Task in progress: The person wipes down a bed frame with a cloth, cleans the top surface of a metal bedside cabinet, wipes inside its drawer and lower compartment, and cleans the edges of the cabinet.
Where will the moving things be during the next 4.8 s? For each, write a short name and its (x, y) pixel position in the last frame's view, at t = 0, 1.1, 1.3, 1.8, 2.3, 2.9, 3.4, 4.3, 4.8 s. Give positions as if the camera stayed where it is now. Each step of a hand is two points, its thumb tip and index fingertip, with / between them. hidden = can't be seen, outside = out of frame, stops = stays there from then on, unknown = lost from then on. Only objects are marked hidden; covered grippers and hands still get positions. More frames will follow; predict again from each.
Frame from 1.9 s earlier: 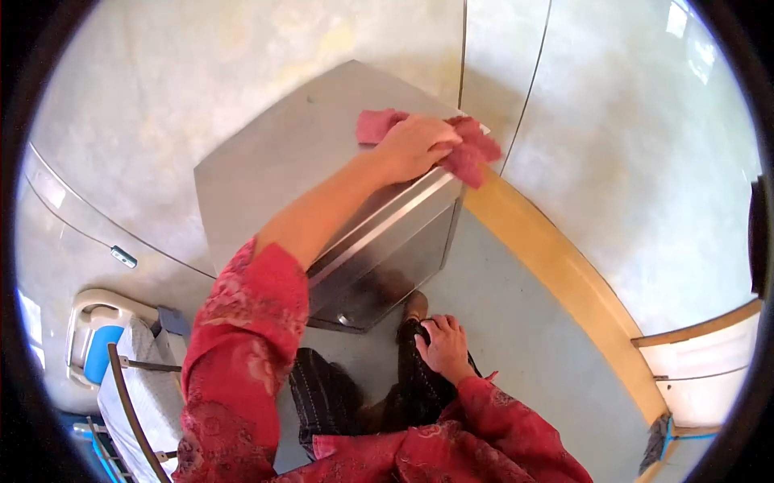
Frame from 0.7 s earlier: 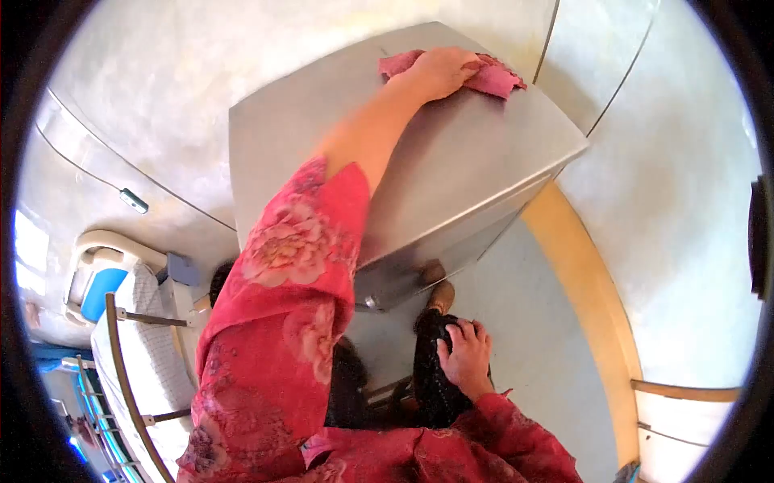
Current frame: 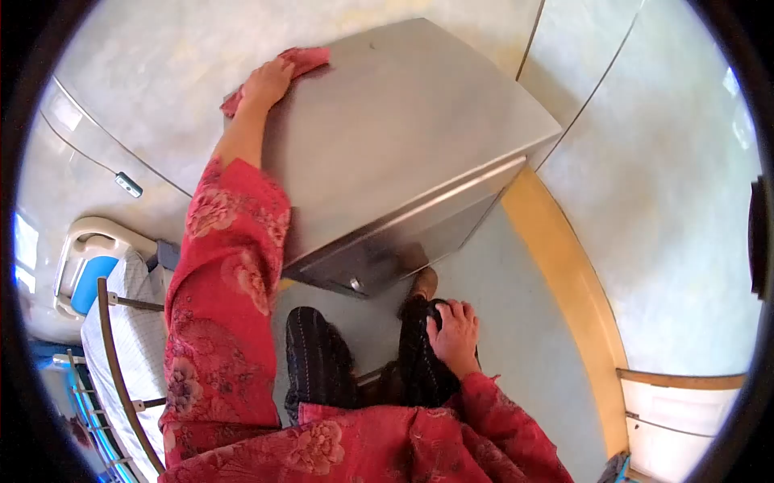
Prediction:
pink cleaning cloth: (277, 76) (413, 117) (422, 77) (392, 83) (250, 235) (306, 124) (313, 85) (312, 230) (478, 133)
left hand: (294, 65)/(285, 64) (426, 122)/(438, 106) (446, 75)/(443, 71) (412, 89)/(403, 89) (263, 253)/(270, 236) (310, 128)/(318, 113) (327, 80)/(321, 82) (332, 254)/(345, 231) (519, 149)/(511, 140)
right hand: (433, 319)/(442, 306) (414, 322)/(422, 309) (415, 316)/(423, 303) (404, 319)/(411, 304) (399, 327)/(407, 315) (399, 322)/(405, 308) (397, 318)/(404, 305) (402, 326)/(410, 314) (406, 325)/(414, 312)

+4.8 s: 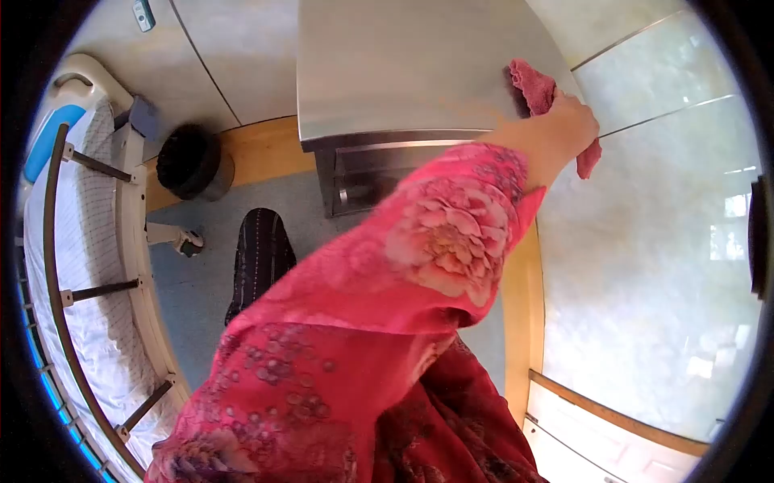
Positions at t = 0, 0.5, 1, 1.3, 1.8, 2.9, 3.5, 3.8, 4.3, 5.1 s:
pink cleaning cloth: (555, 112) (451, 117) (359, 111) (509, 97) (551, 94) (472, 21) (528, 89) (391, 100) outside (416, 104)
left hand: (583, 142)/(577, 133) (467, 152)/(473, 137) (378, 142)/(394, 111) (537, 137)/(521, 120) (573, 121)/(561, 108) (482, 28)/(477, 22) (546, 118)/(535, 108) (399, 123)/(423, 96) outside (431, 132)/(456, 112)

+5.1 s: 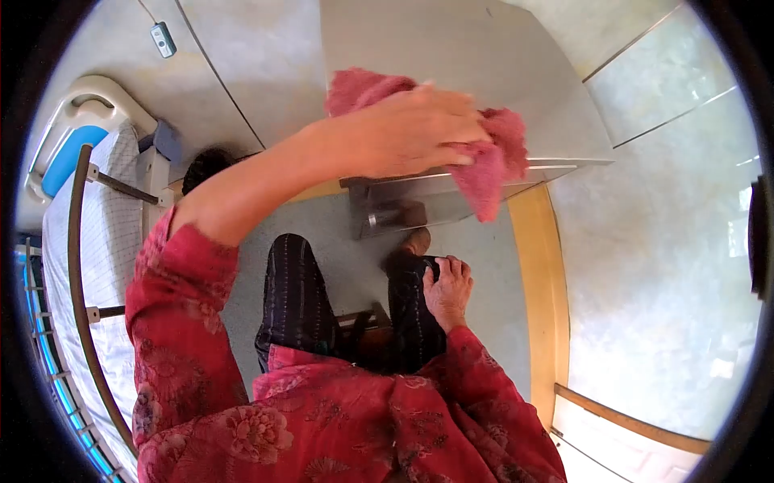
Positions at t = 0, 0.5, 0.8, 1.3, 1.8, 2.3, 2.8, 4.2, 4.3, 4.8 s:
pink cleaning cloth: (447, 139) (438, 117) (545, 121) (579, 122) (516, 142) (430, 148) (556, 125) (503, 124) (530, 122) (572, 118)
left hand: (463, 167)/(484, 145) (453, 130)/(471, 110) (561, 145)/(557, 133) (610, 148)/(598, 137) (542, 177)/(548, 161) (413, 156)/(438, 132) (573, 147)/(571, 137) (508, 139)/(518, 127) (542, 140)/(545, 131) (597, 147)/(587, 135)

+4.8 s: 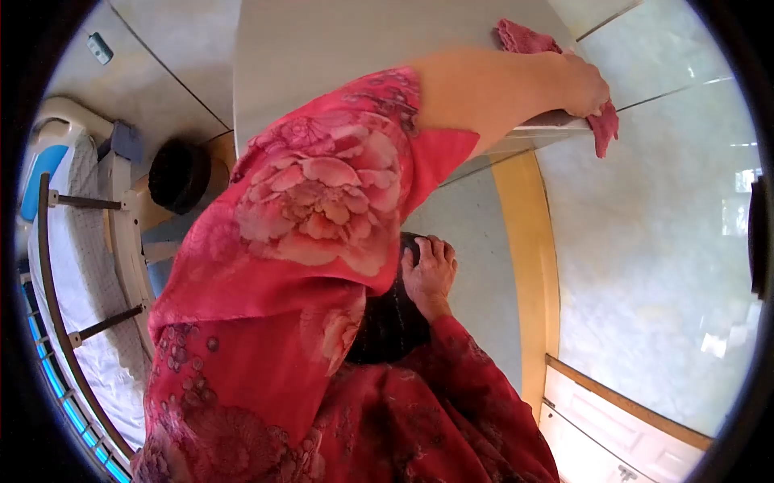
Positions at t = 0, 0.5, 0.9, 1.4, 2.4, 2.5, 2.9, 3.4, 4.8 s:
pink cleaning cloth: (566, 80) (391, 119) (281, 126) (524, 37) outside outside outside (548, 15) (511, 125)
left hand: (598, 117)/(585, 101) (417, 176)/(450, 140) (257, 127)/(293, 85) (547, 58)/(536, 49) outside outside outside (582, 35)/(564, 26) (522, 164)/(538, 160)
right hand: (410, 252)/(421, 240) (390, 258)/(400, 245) (390, 255)/(401, 243) (399, 252)/(408, 241) (377, 234)/(388, 221) (373, 229)/(384, 215) (372, 224)/(385, 211) (407, 221)/(417, 209) (420, 246)/(430, 238)

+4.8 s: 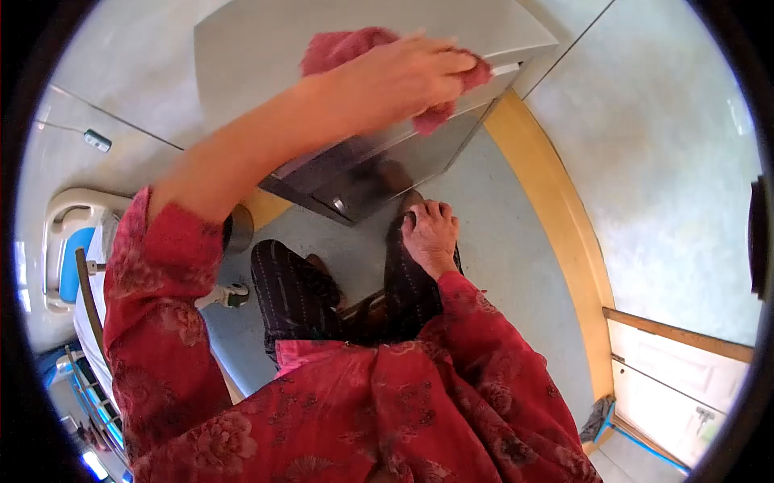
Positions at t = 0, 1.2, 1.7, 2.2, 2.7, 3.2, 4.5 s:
pink cleaning cloth: (399, 75) (362, 175) (260, 222) (299, 118) (334, 64) (327, 65) (442, 143)
metal cabinet drawer: (405, 128) (405, 128) (405, 128) (405, 128) (405, 128) (393, 124) (450, 211)
left hand: (426, 101)/(439, 91) (378, 208)/(384, 175) (255, 253)/(260, 236) (329, 109)/(337, 84) (365, 50)/(368, 34) (360, 55)/(366, 35) (451, 164)/(480, 139)
right hand: (411, 218)/(419, 208) (415, 232)/(422, 220) (413, 230)/(420, 219) (408, 223)/(416, 213) (373, 162)/(363, 156) (368, 117)/(351, 120) (479, 286)/(457, 280)

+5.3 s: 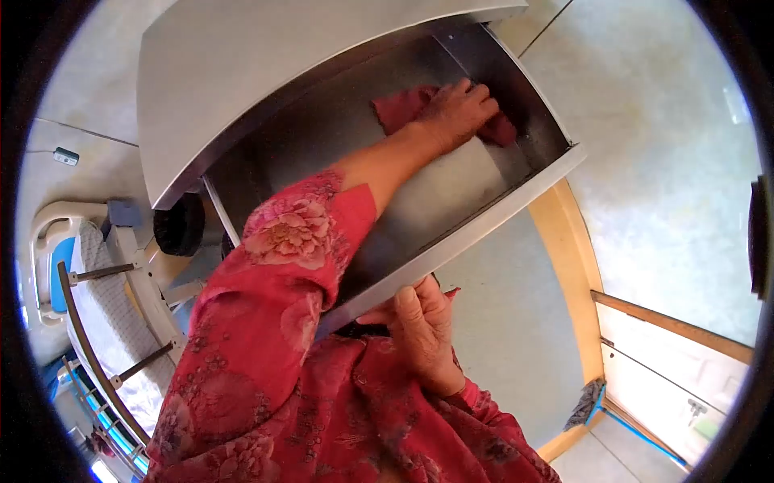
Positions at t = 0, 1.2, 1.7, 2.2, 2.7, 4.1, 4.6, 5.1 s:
pink cleaning cloth: (441, 115) (313, 224) (382, 107) (352, 223) (290, 165) (415, 165) (300, 202) (403, 119)
metal cabinet drawer: (405, 181) (347, 229) (362, 193) (339, 229) (373, 196) (355, 196) (340, 220) (366, 201)
left hand: (478, 120)/(487, 113) (299, 222)/(322, 215) (398, 115)/(410, 101) (341, 250)/(379, 239) (285, 186)/(302, 168) (428, 219)/(437, 217) (309, 219)/(312, 215) (419, 128)/(418, 124)
right hand: (406, 286)/(383, 275) (379, 297)/(359, 280) (384, 277)/(366, 259) (382, 290)/(363, 279) (391, 280)/(367, 262) (378, 290)/(359, 278) (381, 294)/(359, 277) (388, 280)/(367, 266)

